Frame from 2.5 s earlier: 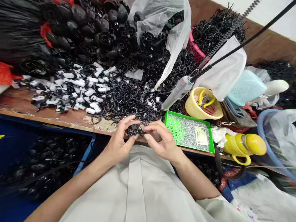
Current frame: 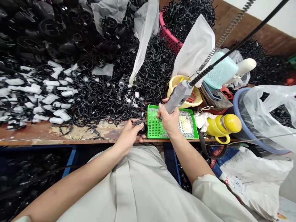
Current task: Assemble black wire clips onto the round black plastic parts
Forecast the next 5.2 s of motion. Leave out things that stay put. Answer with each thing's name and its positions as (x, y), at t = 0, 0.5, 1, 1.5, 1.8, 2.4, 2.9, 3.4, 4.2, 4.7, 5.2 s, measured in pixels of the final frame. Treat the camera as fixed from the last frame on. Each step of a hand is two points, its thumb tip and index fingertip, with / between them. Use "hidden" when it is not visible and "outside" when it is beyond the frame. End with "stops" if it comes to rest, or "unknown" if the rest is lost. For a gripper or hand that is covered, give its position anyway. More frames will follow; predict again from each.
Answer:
gray electric screwdriver: (178, 97) (184, 97) (180, 99) (182, 98) (173, 102) (185, 98) (196, 98) (179, 97) (184, 99) (182, 96) (169, 99)
left hand: (146, 125)/(142, 124) (146, 125)/(141, 123) (147, 126)/(142, 124) (147, 125)/(143, 124) (146, 124)/(142, 125) (145, 120)/(142, 125) (145, 121)/(143, 125) (145, 123)/(142, 127) (152, 134)/(143, 125) (152, 135)/(144, 126) (150, 137)/(145, 127)
right hand: (160, 105)/(163, 100) (163, 103)/(167, 95) (163, 104)/(168, 98) (156, 108)/(157, 99) (145, 115)/(149, 112) (167, 104)/(169, 100) (171, 104)/(174, 97) (153, 107)/(155, 105) (167, 106)/(170, 102) (157, 106)/(158, 96) (143, 110)/(148, 105)

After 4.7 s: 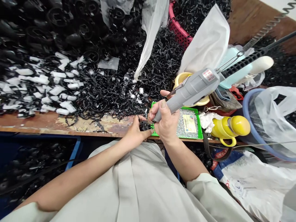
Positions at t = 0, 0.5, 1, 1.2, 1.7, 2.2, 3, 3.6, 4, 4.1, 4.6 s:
gray electric screwdriver: (189, 93) (171, 96) (161, 97) (164, 94) (163, 95) (152, 80) stops
small white and black plastic piece: hidden hidden hidden hidden hidden hidden (99, 121) (113, 126) (119, 127) (122, 127) (118, 126)
left hand: (154, 131)/(146, 122) (152, 133)/(147, 122) outside (66, 155)/(61, 145) (109, 125)/(110, 127) (99, 127)/(99, 131) (98, 125)/(99, 118) (116, 129)/(113, 123) (123, 131)/(122, 123) (125, 132)/(124, 124) (121, 131)/(120, 122)
right hand: (162, 101)/(163, 92) (147, 104)/(152, 100) (141, 109)/(144, 100) (142, 105)/(147, 97) (147, 108)/(157, 96) (105, 132)/(107, 133) (104, 125)/(107, 124) (117, 128)/(119, 127) (124, 127)/(125, 127) (125, 125)/(125, 124) (125, 128)/(125, 129)

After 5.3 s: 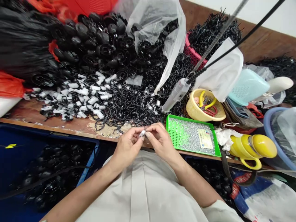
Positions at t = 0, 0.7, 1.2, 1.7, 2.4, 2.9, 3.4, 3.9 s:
round black plastic part: hidden hidden (119, 77) (134, 132) (135, 148) (135, 141) (131, 141) (133, 137)
small white and black plastic piece: (142, 133) (145, 123) (155, 132) (137, 144) (134, 148) (133, 136) (129, 136) hidden
left hand: (145, 139)/(145, 132) (144, 123)/(146, 119) (123, 83)/(121, 74) (141, 130)/(141, 129) (137, 149)/(138, 143) (136, 139)/(134, 133) (133, 138)/(130, 132) (137, 140)/(134, 134)
right hand: (148, 134)/(146, 135) (147, 129)/(146, 122) (155, 139)/(156, 129) (137, 152)/(139, 139) (136, 154)/(134, 144) (146, 136)/(146, 137) (147, 136)/(147, 138) (137, 146)/(132, 135)

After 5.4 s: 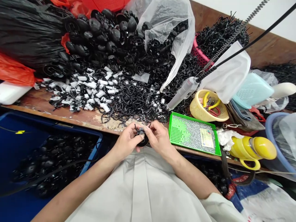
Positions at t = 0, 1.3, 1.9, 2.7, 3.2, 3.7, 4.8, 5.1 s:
round black plastic part: (142, 137) (143, 135) (140, 128) (141, 131) (134, 133) (123, 127) (132, 127) (129, 127)
black wire clip: hidden (156, 113) (149, 119) (143, 126) (136, 128) hidden hidden hidden
left hand: (147, 135)/(144, 131) (142, 127)/(143, 127) (139, 119)/(138, 120) (141, 123)/(140, 123) (132, 121)/(134, 123) (120, 118)/(122, 121) (131, 118)/(131, 119) (128, 118)/(129, 120)
right hand: (146, 128)/(150, 134) (159, 112)/(155, 112) (151, 116)/(149, 115) (147, 126)/(147, 129) (142, 131)/(140, 131) (151, 93)/(146, 84) (150, 129)/(147, 125) (152, 127)/(151, 121)

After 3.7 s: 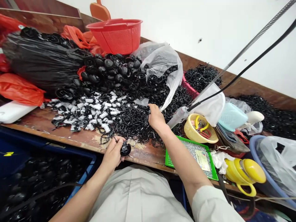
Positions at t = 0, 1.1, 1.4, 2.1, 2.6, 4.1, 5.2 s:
round black plastic part: (125, 149) (134, 149) (131, 149) (139, 155) (140, 154) (151, 152) (153, 149)
left hand: (123, 140)/(124, 142) (134, 140)/(133, 141) (131, 140)/(131, 142) (135, 143)/(142, 147) (143, 159)/(141, 142) (149, 154)/(152, 142) (157, 151)/(151, 136)
right hand: (151, 117)/(147, 109) (150, 151)/(147, 147) (152, 149)/(151, 142) (138, 164)/(136, 146) (150, 151)/(148, 147) (152, 148)/(152, 153) (160, 157)/(164, 140)

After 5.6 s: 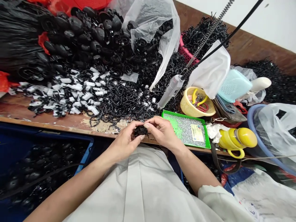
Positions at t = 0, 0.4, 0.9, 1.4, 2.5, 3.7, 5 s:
gray electric screwdriver: (171, 91) (171, 91) (176, 84) (196, 105) (193, 110) (217, 111) (205, 111)
round black plastic part: (140, 131) (139, 128) (154, 131) (159, 129) (156, 131) (158, 135) (157, 131)
left hand: (143, 136)/(145, 126) (138, 133)/(141, 122) (159, 128)/(155, 126) (164, 126)/(158, 124) (164, 126)/(157, 126) (161, 135)/(161, 129) (160, 121)/(158, 125)
right hand: (146, 126)/(145, 127) (160, 123)/(157, 116) (164, 102)/(169, 90) (180, 111)/(183, 108) (169, 116)/(171, 113) (191, 113)/(186, 108) (187, 113)/(186, 111)

